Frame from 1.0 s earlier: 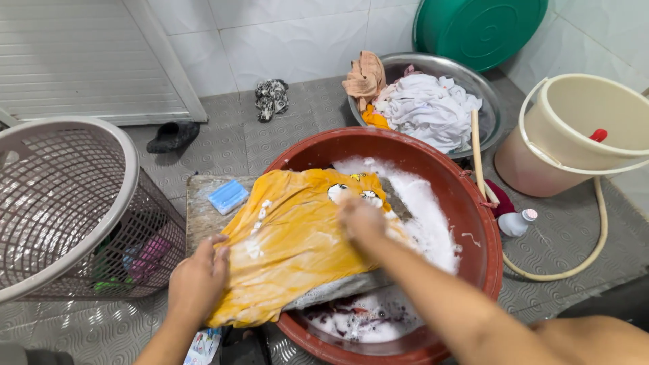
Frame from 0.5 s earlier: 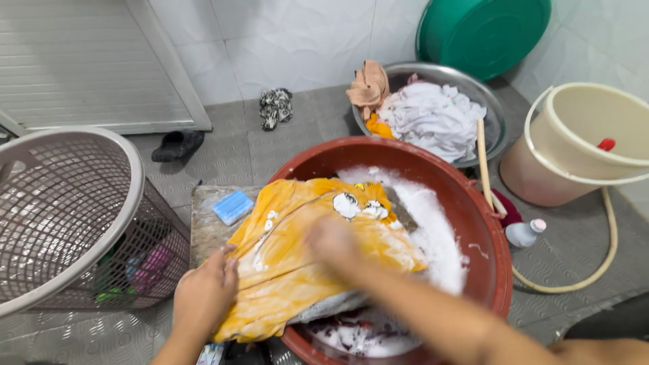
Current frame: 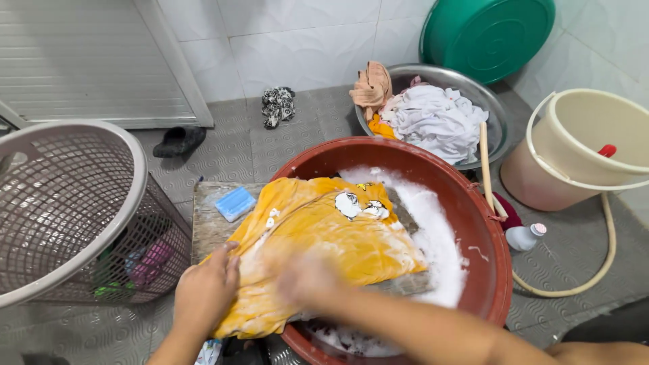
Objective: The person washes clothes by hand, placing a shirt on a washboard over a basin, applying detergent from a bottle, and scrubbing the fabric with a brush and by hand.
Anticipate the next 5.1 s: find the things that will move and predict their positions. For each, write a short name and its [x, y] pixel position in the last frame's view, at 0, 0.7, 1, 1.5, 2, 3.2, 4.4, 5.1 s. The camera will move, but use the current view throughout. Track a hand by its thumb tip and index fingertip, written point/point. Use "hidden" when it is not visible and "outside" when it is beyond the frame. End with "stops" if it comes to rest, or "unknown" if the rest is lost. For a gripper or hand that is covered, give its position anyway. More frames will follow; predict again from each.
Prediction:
small orange soap bar: hidden [344, 193] [356, 201] [374, 213] [302, 230] hidden [365, 198] [360, 200]
left hand: [237, 262]/[234, 247] [238, 261]/[232, 244] [248, 261]/[234, 250] [249, 245]/[252, 242] [263, 257]/[253, 251] [253, 267]/[251, 251] [261, 251]/[257, 232] [269, 240]/[264, 233]
right hand: [280, 281]/[282, 280] [337, 205]/[334, 211] [294, 255]/[291, 252] [377, 227]/[411, 216] [320, 249]/[310, 228] [338, 209]/[330, 210] [364, 226]/[372, 201] [364, 227]/[368, 203]

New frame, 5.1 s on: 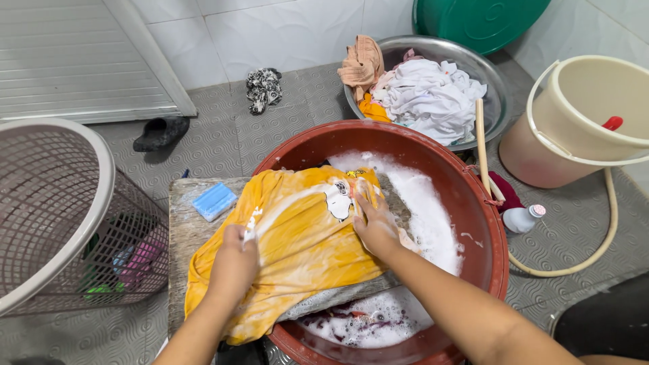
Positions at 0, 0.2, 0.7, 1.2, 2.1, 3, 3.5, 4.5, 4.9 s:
yellow shirt with cartoon print: [292, 245] [291, 247] [294, 246] [298, 234] [294, 247] [280, 253] [282, 253] [289, 257] [288, 251]
white detergent bottle with red label: [521, 219] [521, 219] [521, 219] [525, 221] [444, 158] [360, 188] [360, 184] [395, 172] [545, 186]
left hand: [251, 240]/[246, 232] [252, 254]/[267, 236] [252, 260]/[255, 224] [242, 260]/[251, 230] [254, 252]/[252, 218] [253, 256]/[253, 221] [253, 257]/[253, 221] [253, 260]/[251, 226] [252, 260]/[248, 224]
right hand: [355, 219]/[358, 194] [355, 214]/[360, 193] [579, 170]/[582, 171] [511, 221]/[518, 222] [463, 145]/[441, 141] [356, 189]/[370, 186] [354, 184]/[371, 178] [416, 156]/[397, 155] [569, 174]/[553, 166]

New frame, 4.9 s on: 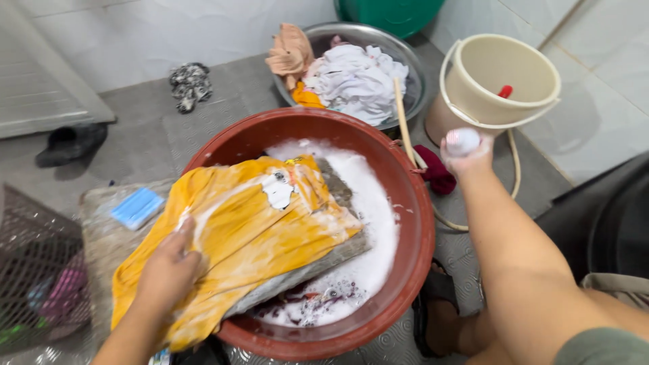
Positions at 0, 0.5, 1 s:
white detergent bottle with red label: [462, 144] [444, 197] [453, 184]
right hand: [480, 131]/[468, 126] [450, 183]/[438, 183] [430, 136]/[432, 131]

